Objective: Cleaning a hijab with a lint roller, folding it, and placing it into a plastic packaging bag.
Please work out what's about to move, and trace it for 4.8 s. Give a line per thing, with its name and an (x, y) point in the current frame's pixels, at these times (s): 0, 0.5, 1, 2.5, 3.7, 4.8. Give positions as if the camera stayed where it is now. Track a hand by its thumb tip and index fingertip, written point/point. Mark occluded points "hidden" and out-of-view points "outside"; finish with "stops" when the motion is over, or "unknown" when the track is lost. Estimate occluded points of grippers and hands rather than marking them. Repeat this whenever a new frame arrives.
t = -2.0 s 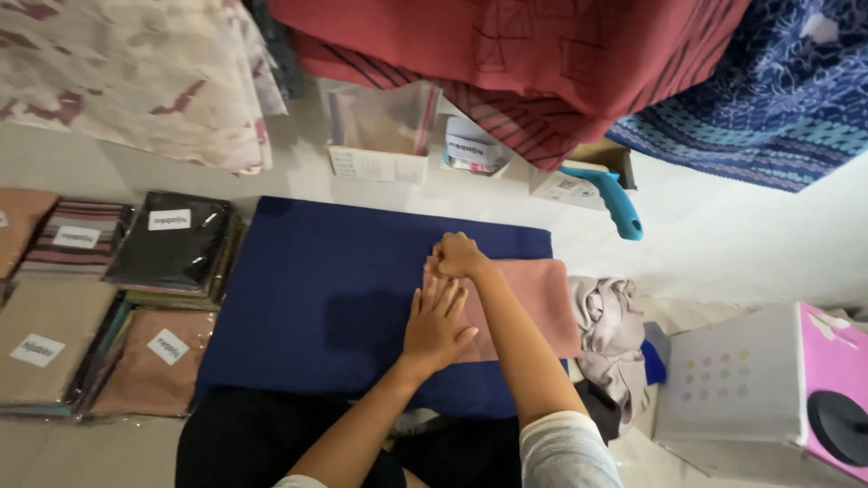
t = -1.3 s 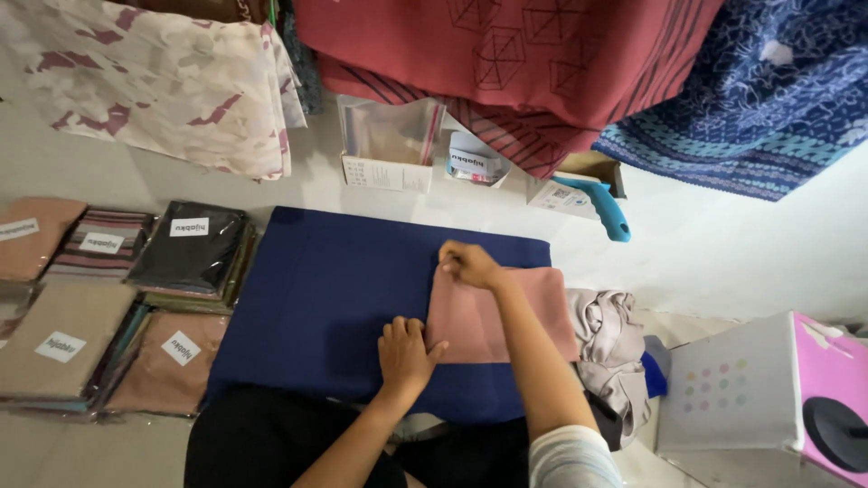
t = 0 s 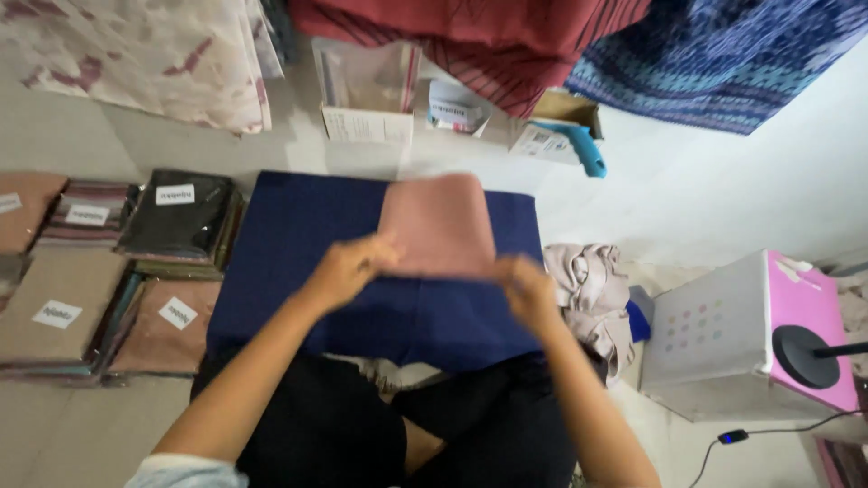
dusty pink hijab: (437, 230) (426, 288) (429, 262) (445, 228) (437, 255) (434, 256)
left hand: (392, 261)/(385, 263) (370, 347)/(396, 331) (391, 288)/(389, 294) (406, 233)/(404, 213) (399, 241)/(392, 232) (398, 239)/(396, 231)
right hand: (500, 273)/(493, 273) (469, 355)/(445, 334) (478, 307)/(460, 306) (487, 247)/(495, 231) (476, 242)/(481, 237) (424, 248)/(418, 220)

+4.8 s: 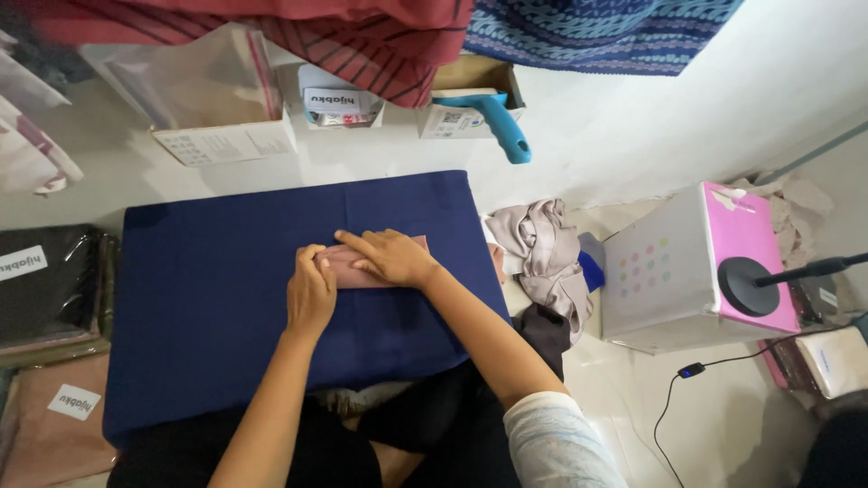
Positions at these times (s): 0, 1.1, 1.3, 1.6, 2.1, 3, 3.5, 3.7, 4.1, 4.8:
clear plastic packaging bag: hidden hidden hidden (191, 74) (164, 156) (252, 266) (246, 317) (242, 333) (247, 326) (247, 324)
left hand: (323, 259)/(318, 249) (171, 73)/(135, 31) (148, 65)/(114, 36) (120, 47)/(102, 39) (119, 137)/(88, 150) (272, 241)/(263, 236) (280, 350)/(278, 347) (293, 369)/(285, 358) (308, 319)/(300, 314) (302, 317)/(302, 315)
right hand: (354, 266)/(340, 233) (375, 265)/(349, 251) (376, 262)/(349, 249) (373, 262)/(349, 248) (374, 264)/(354, 254) (377, 260)/(360, 251) (387, 255)/(365, 241) (396, 248)/(378, 229) stops

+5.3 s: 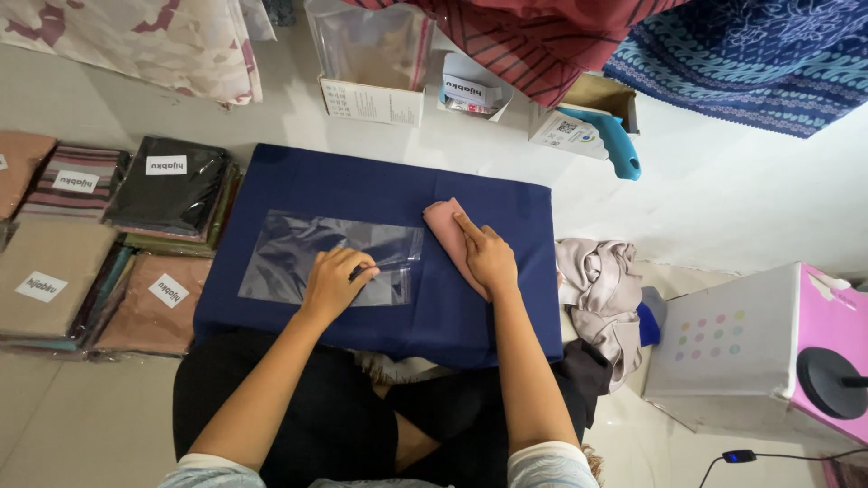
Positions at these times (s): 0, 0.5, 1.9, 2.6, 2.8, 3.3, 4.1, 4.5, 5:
dusty pink hijab: (454, 244) (455, 244) (431, 298) (405, 298) (415, 299) (417, 271) (424, 285) (424, 283) (419, 273)
clear plastic packaging bag: (331, 259) (334, 259) (363, 236) (372, 234) (375, 240) (366, 237) (382, 249) (382, 249) (364, 248)
left hand: (377, 271)/(372, 267) (376, 264)/(372, 267) (409, 254)/(414, 245) (388, 260)/(380, 261) (396, 263)/(383, 260) (386, 256)/(382, 256) (353, 271)/(331, 268) (361, 277)/(329, 268) (404, 294)/(412, 255)
right hand: (471, 236)/(457, 215) (472, 235)/(458, 213) (426, 266)/(412, 253) (400, 268)/(390, 253) (413, 288)/(403, 256) (422, 277)/(410, 256) (431, 310)/(427, 294) (417, 338)/(413, 302) (418, 331)/(401, 305)

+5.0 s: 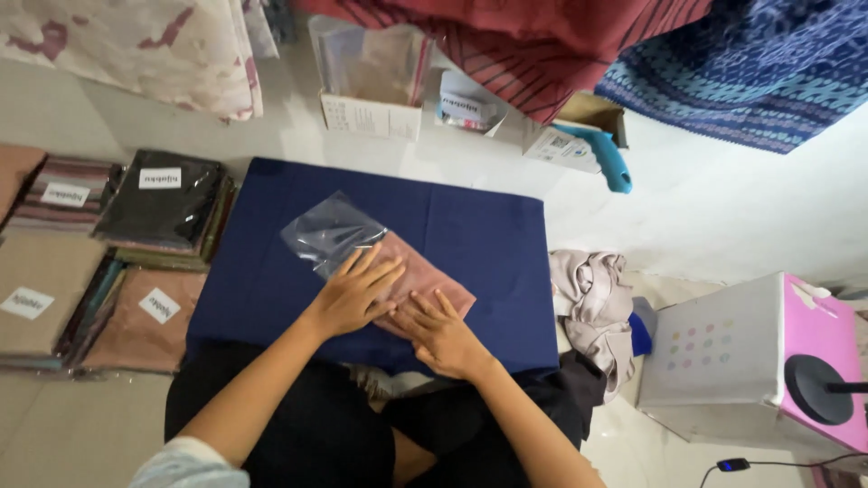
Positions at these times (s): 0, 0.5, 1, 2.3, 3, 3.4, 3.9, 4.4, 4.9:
dusty pink hijab: (414, 285) (375, 271) (371, 278) (366, 273) (383, 286) (383, 290) (382, 289) (399, 222) (420, 249)
clear plastic packaging bag: (358, 260) (338, 255) (340, 259) (377, 275) (398, 288) (399, 290) (399, 290) (411, 216) (427, 237)
left hand: (399, 305)/(406, 267) (384, 310)/(390, 270) (385, 312)/(390, 269) (372, 283)/(378, 257) (385, 289)/(383, 252) (385, 290)/(383, 255) (351, 262)/(355, 245) (375, 252)/(369, 204) (420, 223)/(418, 212)
right hand: (413, 342)/(395, 317) (373, 332)/(370, 320) (401, 332)/(394, 304) (421, 308)/(415, 299) (392, 287)/(418, 252) (392, 290)/(418, 256) (449, 258)/(448, 252) (455, 197)/(448, 198) (489, 212)/(514, 180)

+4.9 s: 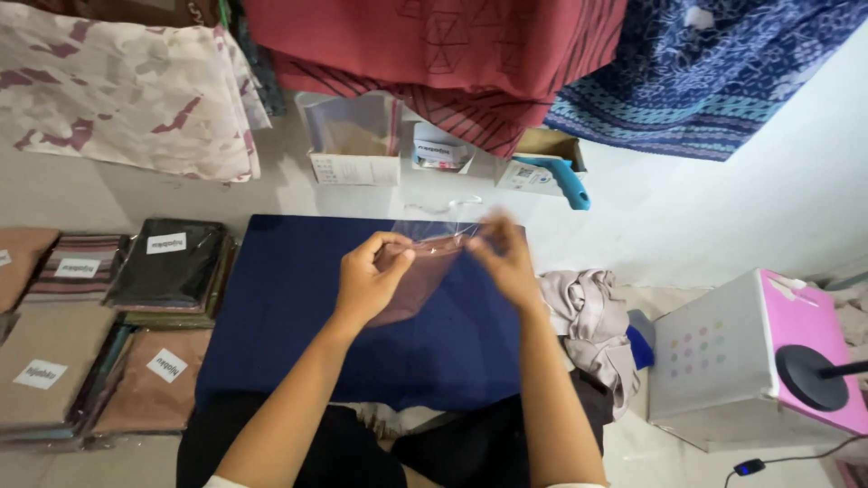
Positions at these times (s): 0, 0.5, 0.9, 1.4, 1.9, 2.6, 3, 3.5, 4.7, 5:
dusty pink hijab: (414, 277) (404, 268) (377, 264) (376, 313) (396, 313) (393, 315) (396, 312) (387, 312) (397, 311) (394, 319)
clear plastic packaging bag: (419, 264) (404, 254) (377, 254) (388, 310) (410, 311) (410, 314) (412, 310) (400, 310) (412, 310) (410, 320)
white hijabku label card: hidden hidden hidden hidden hidden hidden hidden (437, 137) (501, 281) (497, 292)
left hand: (411, 252)/(408, 242) (371, 236)/(371, 233) (338, 230)/(336, 221) (441, 331)/(440, 318) (407, 306)/(402, 287) (393, 315)/(382, 283) (385, 309)/(370, 277) (350, 294)/(352, 277) (369, 303)/(370, 292) (374, 317)/(374, 304)
right hand: (473, 236)/(492, 206) (445, 234)/(453, 232) (421, 223)/(426, 219) (425, 265)/(427, 255) (448, 282)/(447, 275) (403, 317)/(421, 282) (440, 173)/(434, 155) (444, 165)/(439, 161) (505, 290)/(501, 288) (497, 302)/(496, 295)

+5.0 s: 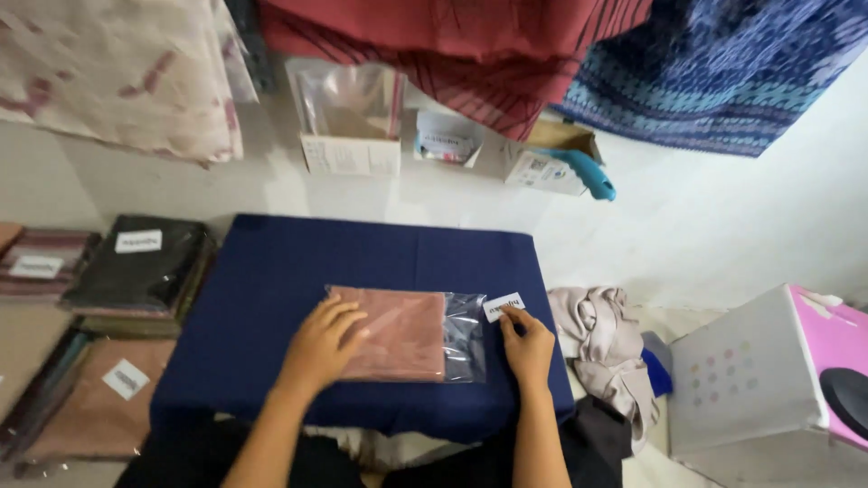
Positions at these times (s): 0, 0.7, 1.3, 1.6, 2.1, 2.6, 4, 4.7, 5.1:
dusty pink hijab: (388, 333) (373, 339) stops
white hijabku label card: (503, 306) (482, 330) (456, 336) (456, 334) (448, 337) (440, 340) (425, 338) stops
left hand: (365, 330)/(365, 315) (406, 370)/(405, 360) (427, 392)/(428, 362) (434, 398)/(434, 360) (441, 398)/(438, 361) (436, 393)/(437, 360) (433, 396)/(435, 361) (435, 399)/(435, 359) (435, 403)/(435, 360)
right hand: (503, 317)/(502, 309) (489, 337)/(488, 329) (465, 345)/(464, 334) (467, 344)/(473, 319) (459, 347)/(466, 323) (447, 346)/(450, 329) (443, 346)/(442, 338) (442, 343)/(430, 343) (446, 342)/(429, 349)

